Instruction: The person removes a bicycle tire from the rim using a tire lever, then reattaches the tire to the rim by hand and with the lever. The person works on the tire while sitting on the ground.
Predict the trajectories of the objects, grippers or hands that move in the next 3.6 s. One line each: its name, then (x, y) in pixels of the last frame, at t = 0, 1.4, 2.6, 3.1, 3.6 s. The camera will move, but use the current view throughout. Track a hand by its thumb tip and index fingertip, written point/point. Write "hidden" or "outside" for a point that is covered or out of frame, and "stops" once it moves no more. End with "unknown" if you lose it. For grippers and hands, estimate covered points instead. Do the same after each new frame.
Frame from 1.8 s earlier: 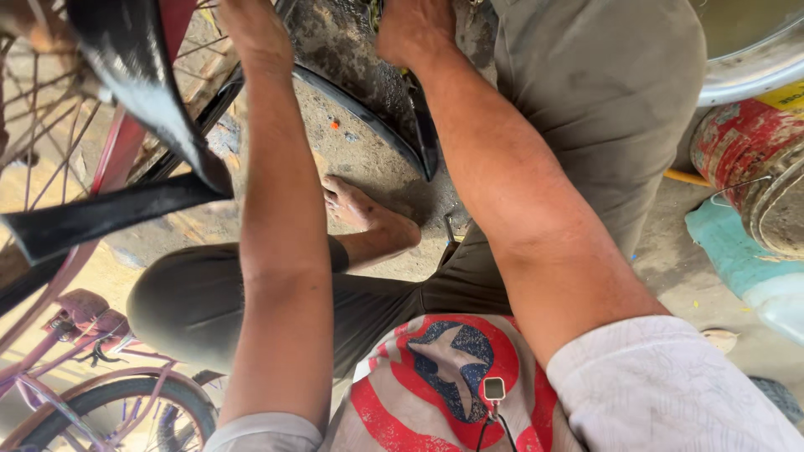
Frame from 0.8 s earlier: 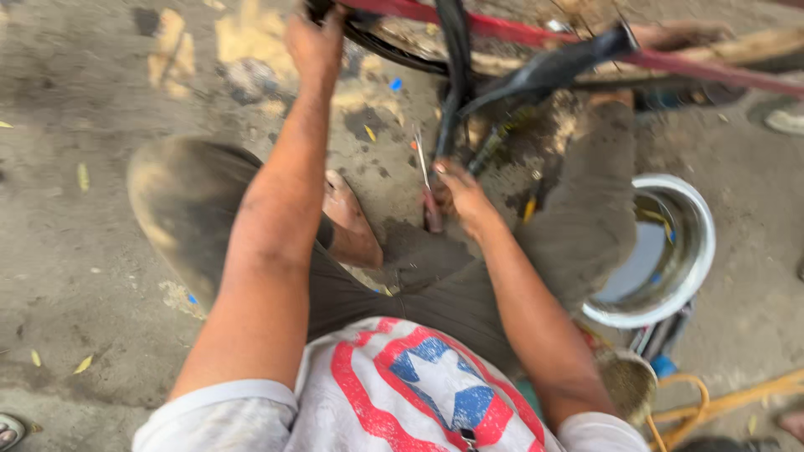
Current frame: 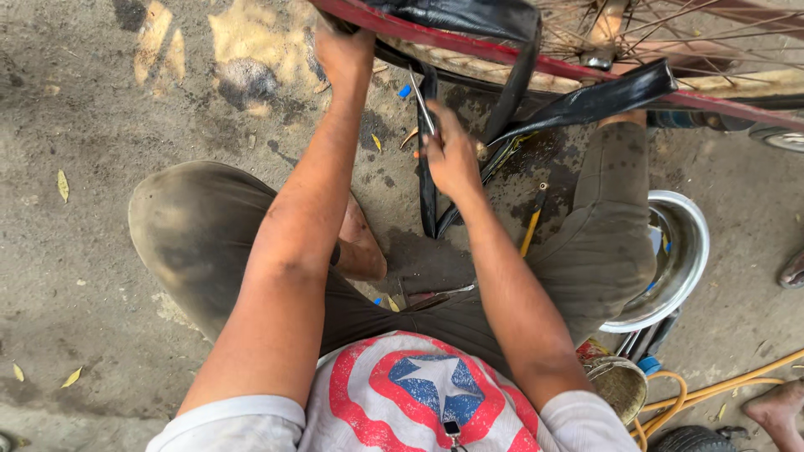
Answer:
red-handled screwdriver (tire lever): (425, 110) (365, 64) (366, 74) (356, 74) (426, 178)
spoked bicycle wheel with black tire: (603, 35) (575, 69) (513, 82) (512, 83) hidden
left hand: (373, 18)/(350, 10) (365, 21)/(350, 1) (364, 43)/(364, 36) (371, 36)/(368, 28) (357, 28)/(347, 31)
right hand: (428, 140)/(429, 108) (374, 93)/(380, 67) (383, 94)/(386, 76) (365, 89)/(376, 74) (439, 197)/(448, 182)

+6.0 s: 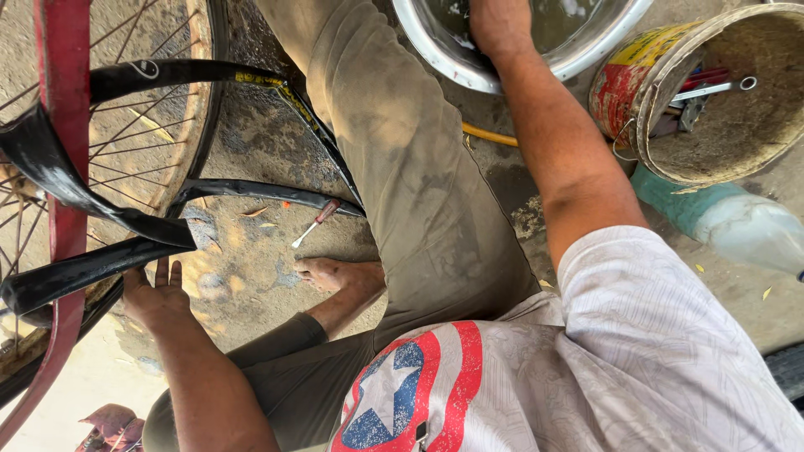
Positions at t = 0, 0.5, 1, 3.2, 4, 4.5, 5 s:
spoked bicycle wheel with black tire: (31, 182) (27, 167) (27, 144) (35, 181) (20, 139) (130, 111) (43, 126)
left hand: (121, 267)/(129, 259) (120, 269)/(127, 267) (123, 268)/(122, 271) (132, 258)/(150, 245) (131, 264)/(135, 255) (87, 293)/(86, 292) unknown

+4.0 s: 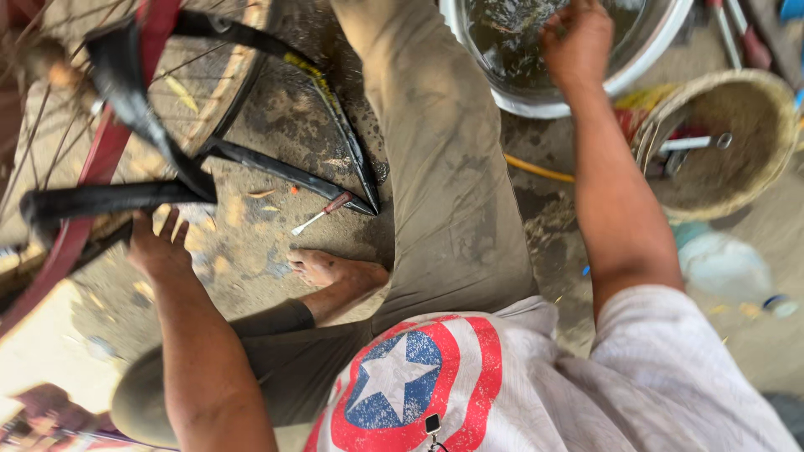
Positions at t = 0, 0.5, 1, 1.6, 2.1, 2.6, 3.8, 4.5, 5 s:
spoked bicycle wheel with black tire: (57, 69) (189, 60) (112, 49) outside outside outside outside outside outside
left hand: (133, 217)/(137, 211) (85, 235)/(83, 235) unknown
right hand: (557, 32)/(565, 16) outside (157, 190)/(130, 183) outside outside outside outside outside outside

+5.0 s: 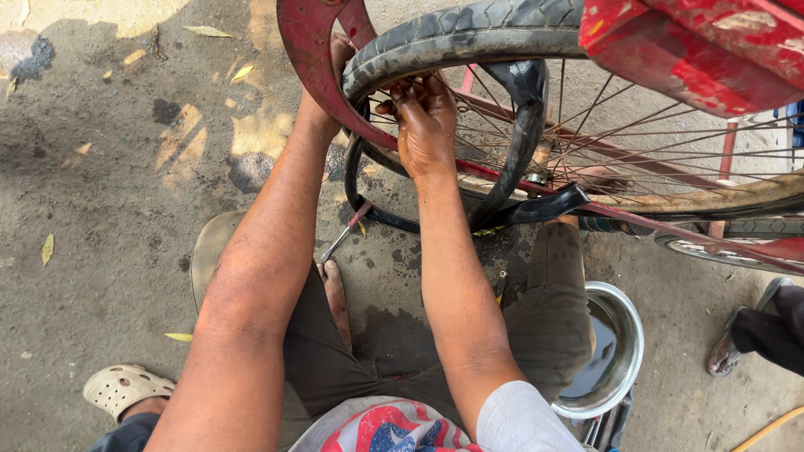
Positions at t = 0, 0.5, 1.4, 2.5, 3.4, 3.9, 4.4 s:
black rubber inner tube: (402, 225) (402, 225) (414, 224) (440, 214) (441, 225) (385, 197) (408, 212)
spoked bicycle wheel with black tire: (553, 136) (560, 137) (548, 155) (509, 147) (544, 164) (548, 171) (553, 178)
left hand: (345, 48)/(356, 53) (344, 44)/(353, 45) (361, 144)/(346, 121) (352, 138)/(338, 126) (372, 123)/(364, 119) unknown
right hand: (398, 90)/(408, 69) (417, 113)/(421, 95) (328, 184)/(365, 147) (345, 157)/(349, 142) (366, 190)/(382, 172) (366, 214)/(373, 197) (598, 359)/(585, 360)

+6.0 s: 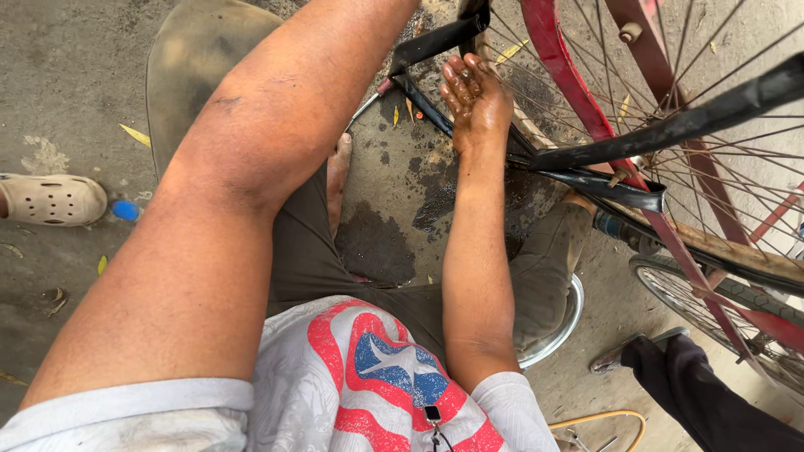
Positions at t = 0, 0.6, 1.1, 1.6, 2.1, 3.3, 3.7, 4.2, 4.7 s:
black rubber inner tube: (430, 110) (415, 91) (424, 85) (489, 132) (507, 141) (479, 130) (491, 130) (507, 146) (516, 147)
right hand: (485, 57)/(467, 48) (451, 72)/(457, 66) (479, 47)/(486, 39) (477, 42)/(466, 46) (452, 32)/(465, 27) (453, 60)/(483, 39) (462, 35)/(482, 21) (455, 33)/(466, 21) (462, 27)/(480, 3)

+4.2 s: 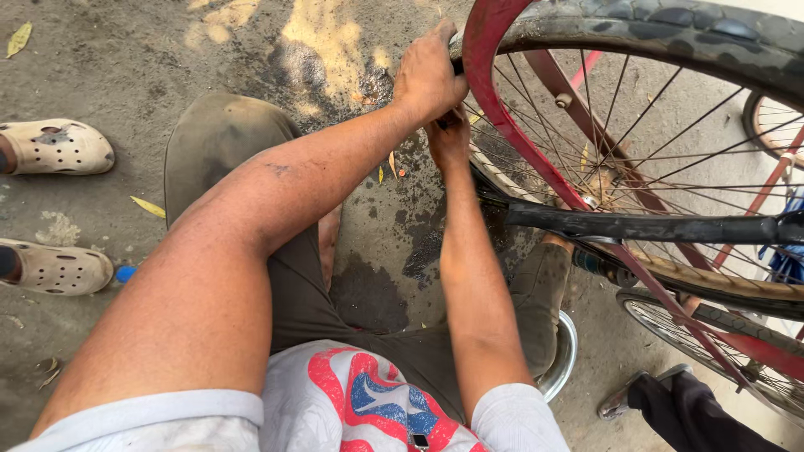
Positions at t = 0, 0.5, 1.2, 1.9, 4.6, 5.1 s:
black rubber inner tube: (487, 196) (496, 196) (482, 178) (489, 178) (483, 185) (496, 178)
right hand: (428, 106)/(437, 96) (433, 102)/(445, 82) (438, 120)/(472, 106) (416, 109)/(436, 95) (522, 248)/(536, 247) (438, 121)/(460, 107)

